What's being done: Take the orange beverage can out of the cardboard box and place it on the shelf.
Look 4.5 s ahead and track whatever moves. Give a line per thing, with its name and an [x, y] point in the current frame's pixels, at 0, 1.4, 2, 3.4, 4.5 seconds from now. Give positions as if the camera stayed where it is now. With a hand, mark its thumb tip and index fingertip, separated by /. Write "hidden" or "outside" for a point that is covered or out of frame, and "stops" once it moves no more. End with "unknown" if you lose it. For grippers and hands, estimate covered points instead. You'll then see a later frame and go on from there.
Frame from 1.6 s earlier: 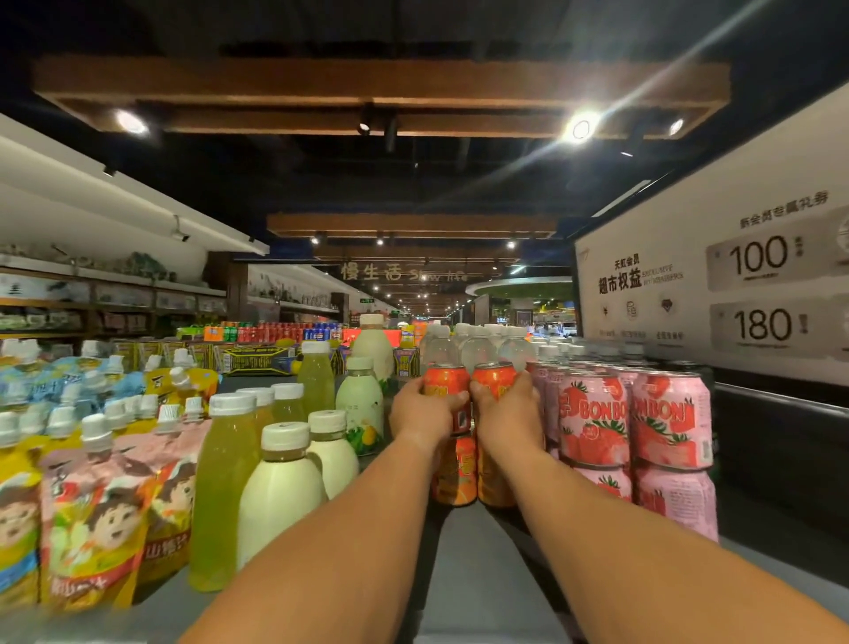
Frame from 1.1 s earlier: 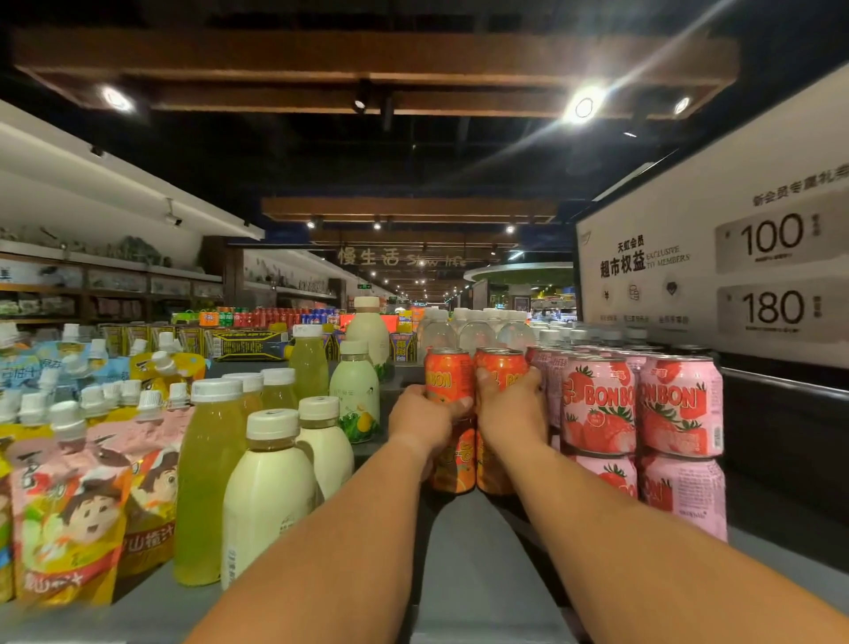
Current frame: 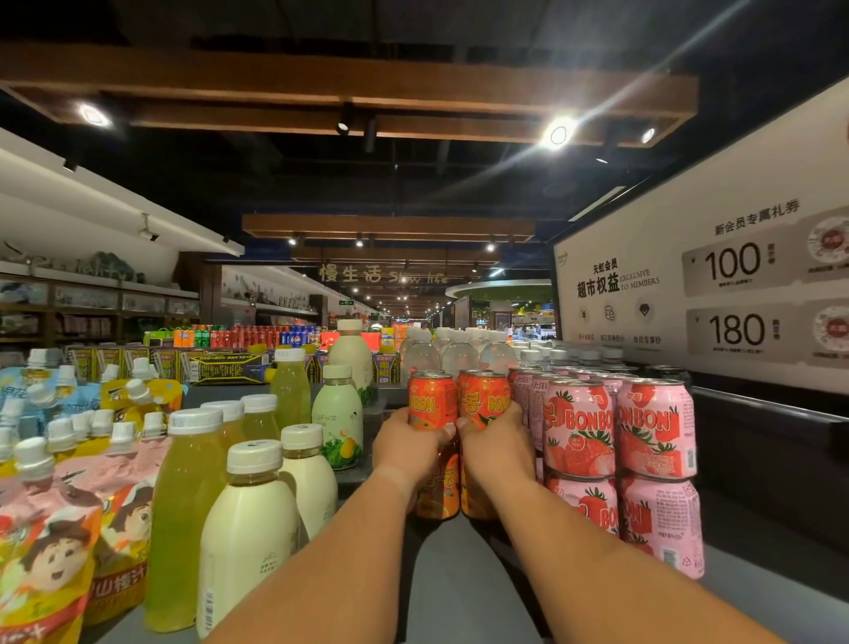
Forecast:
left hand: [459, 426]/[440, 418] [463, 455]/[421, 450] unknown
right hand: [465, 417]/[499, 410] [472, 472]/[524, 453] unknown

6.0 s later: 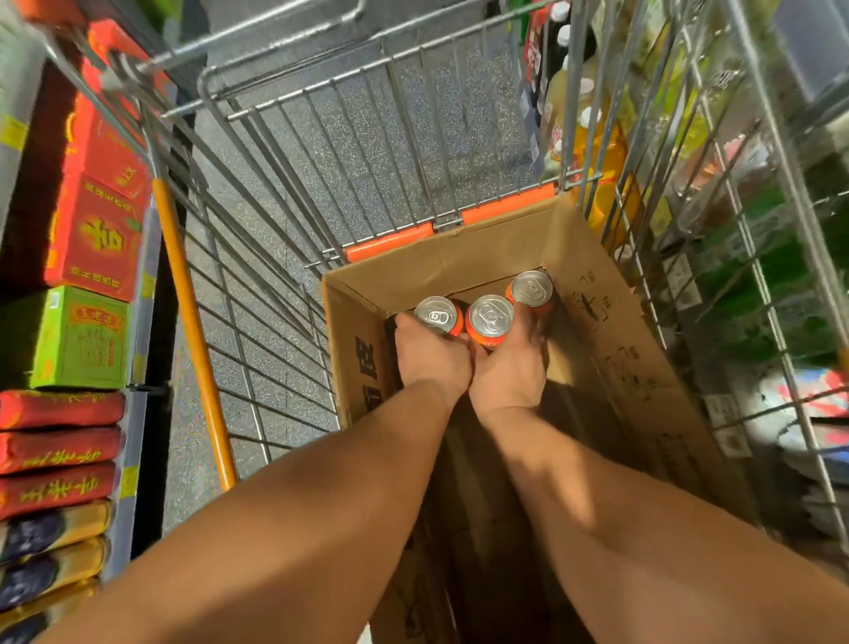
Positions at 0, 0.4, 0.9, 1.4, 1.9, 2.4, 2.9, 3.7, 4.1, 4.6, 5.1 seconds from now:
orange beverage can: [438, 321] [454, 295] hidden hidden hidden hidden hidden hidden hidden hidden hidden
orange beverage can: [490, 327] [528, 327] hidden hidden hidden hidden hidden hidden hidden hidden hidden
left hand: [464, 338]/[425, 322] [480, 305]/[443, 295] unknown
right hand: [474, 336]/[521, 300] [486, 341]/[555, 309] unknown

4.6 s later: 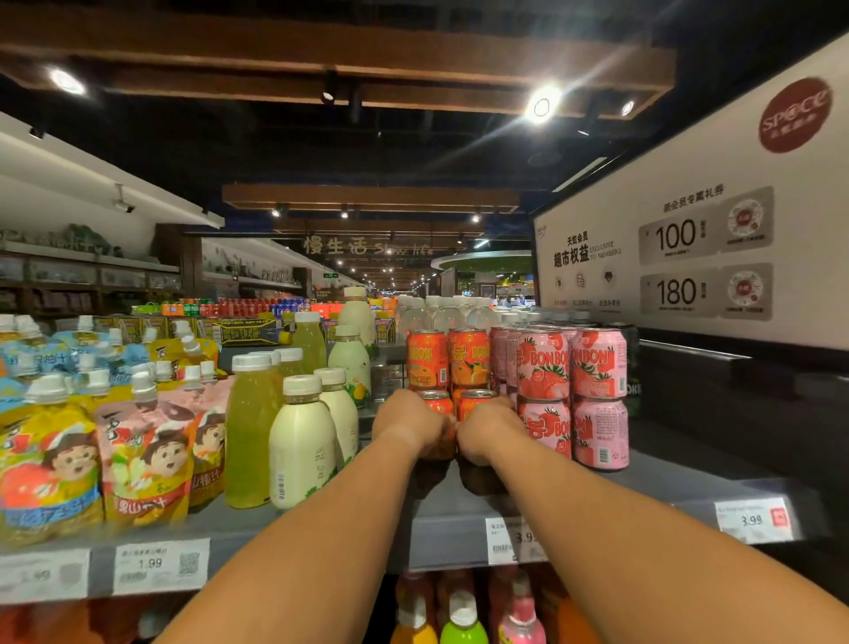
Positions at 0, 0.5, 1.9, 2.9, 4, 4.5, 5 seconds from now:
orange beverage can: [475, 413] [479, 434] stops
left hand: [454, 420]/[432, 419] [462, 514]/[400, 487] unknown
right hand: [459, 431]/[508, 408] [492, 508]/[530, 473] unknown

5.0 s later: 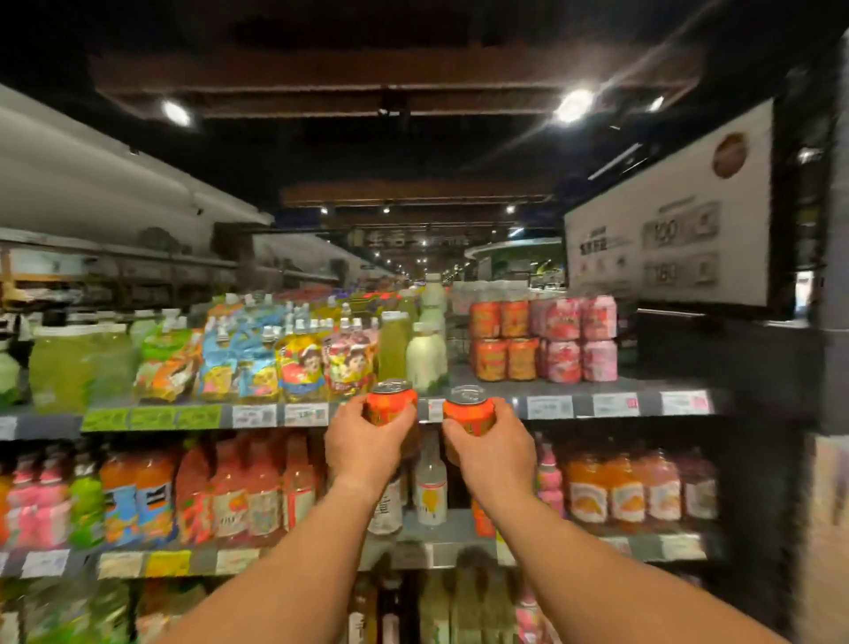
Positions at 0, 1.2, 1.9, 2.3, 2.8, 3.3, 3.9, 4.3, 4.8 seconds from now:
orange beverage can: [391, 406] [495, 311] [488, 315] [489, 315] [490, 318] [489, 319] [490, 317] [490, 317] [497, 321]
orange beverage can: [468, 413] [527, 308] [518, 309] [517, 311] [517, 314] [518, 314] [519, 313] [520, 315] [527, 319]
left hand: [415, 400]/[395, 410] [503, 300]/[494, 308] [500, 305]/[488, 312] [502, 305]/[487, 309] [501, 322]/[488, 321] [502, 327]/[487, 326] [505, 328]/[488, 324] [511, 332]/[484, 328] [513, 340]/[485, 327]
right hand: [446, 417]/[472, 407] [516, 303]/[535, 297] [510, 307]/[536, 296] [511, 309]/[534, 299] [512, 322]/[541, 301] [515, 328]/[540, 302] [517, 329]/[542, 308] [512, 335]/[540, 319] [525, 352]/[539, 342]

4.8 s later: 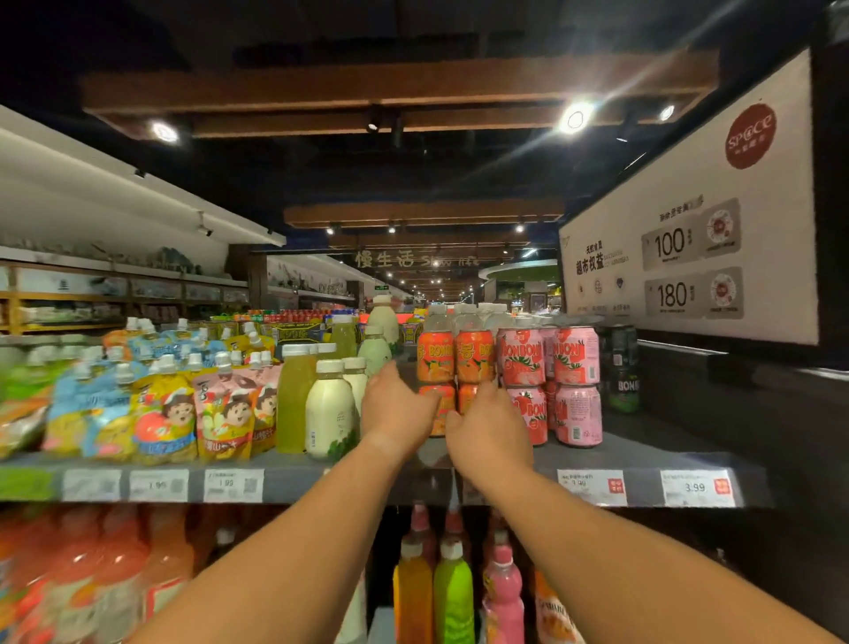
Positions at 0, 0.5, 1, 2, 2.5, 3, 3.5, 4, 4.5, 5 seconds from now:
orange beverage can: hidden hidden hidden outside outside outside outside outside outside [282, 558]
orange beverage can: hidden hidden hidden outside outside outside outside outside outside [368, 586]
left hand: [440, 391]/[408, 370] outside unknown
right hand: [456, 408]/[481, 392] outside outside outside outside outside outside outside outside [334, 605]/[377, 559]

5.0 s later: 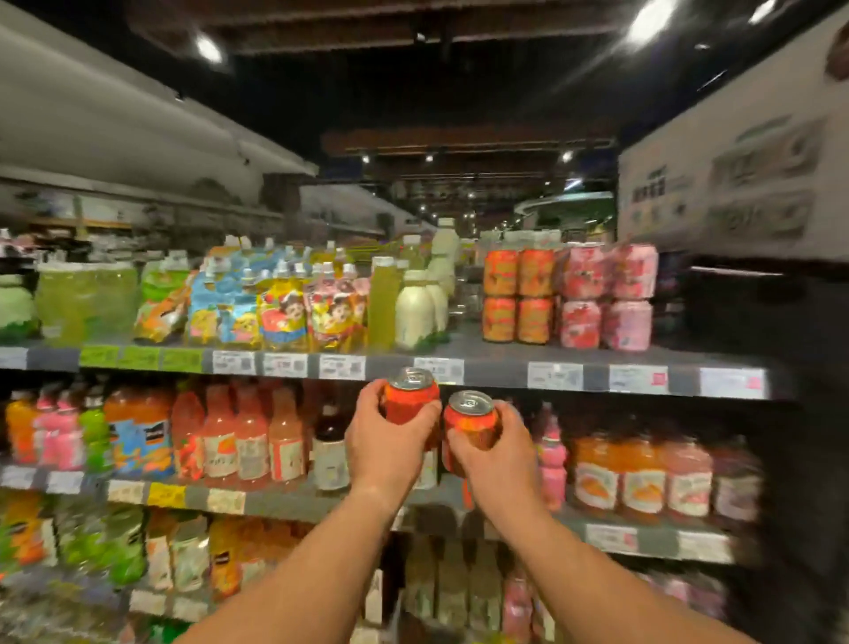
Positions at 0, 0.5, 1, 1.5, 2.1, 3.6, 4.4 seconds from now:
orange beverage can: [411, 398] [499, 298] [503, 318] [499, 321] [501, 322] [511, 315] hidden
orange beverage can: [471, 422] [560, 307] [536, 315] [534, 316] [534, 316] [545, 307] hidden
left hand: [436, 406]/[399, 386] [519, 292]/[491, 290] [518, 307]/[500, 309] [517, 312]/[491, 312] [516, 313]/[492, 315] [508, 322]/[474, 310] outside
right hand: [448, 431]/[476, 406] [543, 303]/[567, 287] [528, 308]/[544, 313] [524, 310]/[545, 314] [527, 312]/[549, 313] [532, 304]/[562, 304] outside

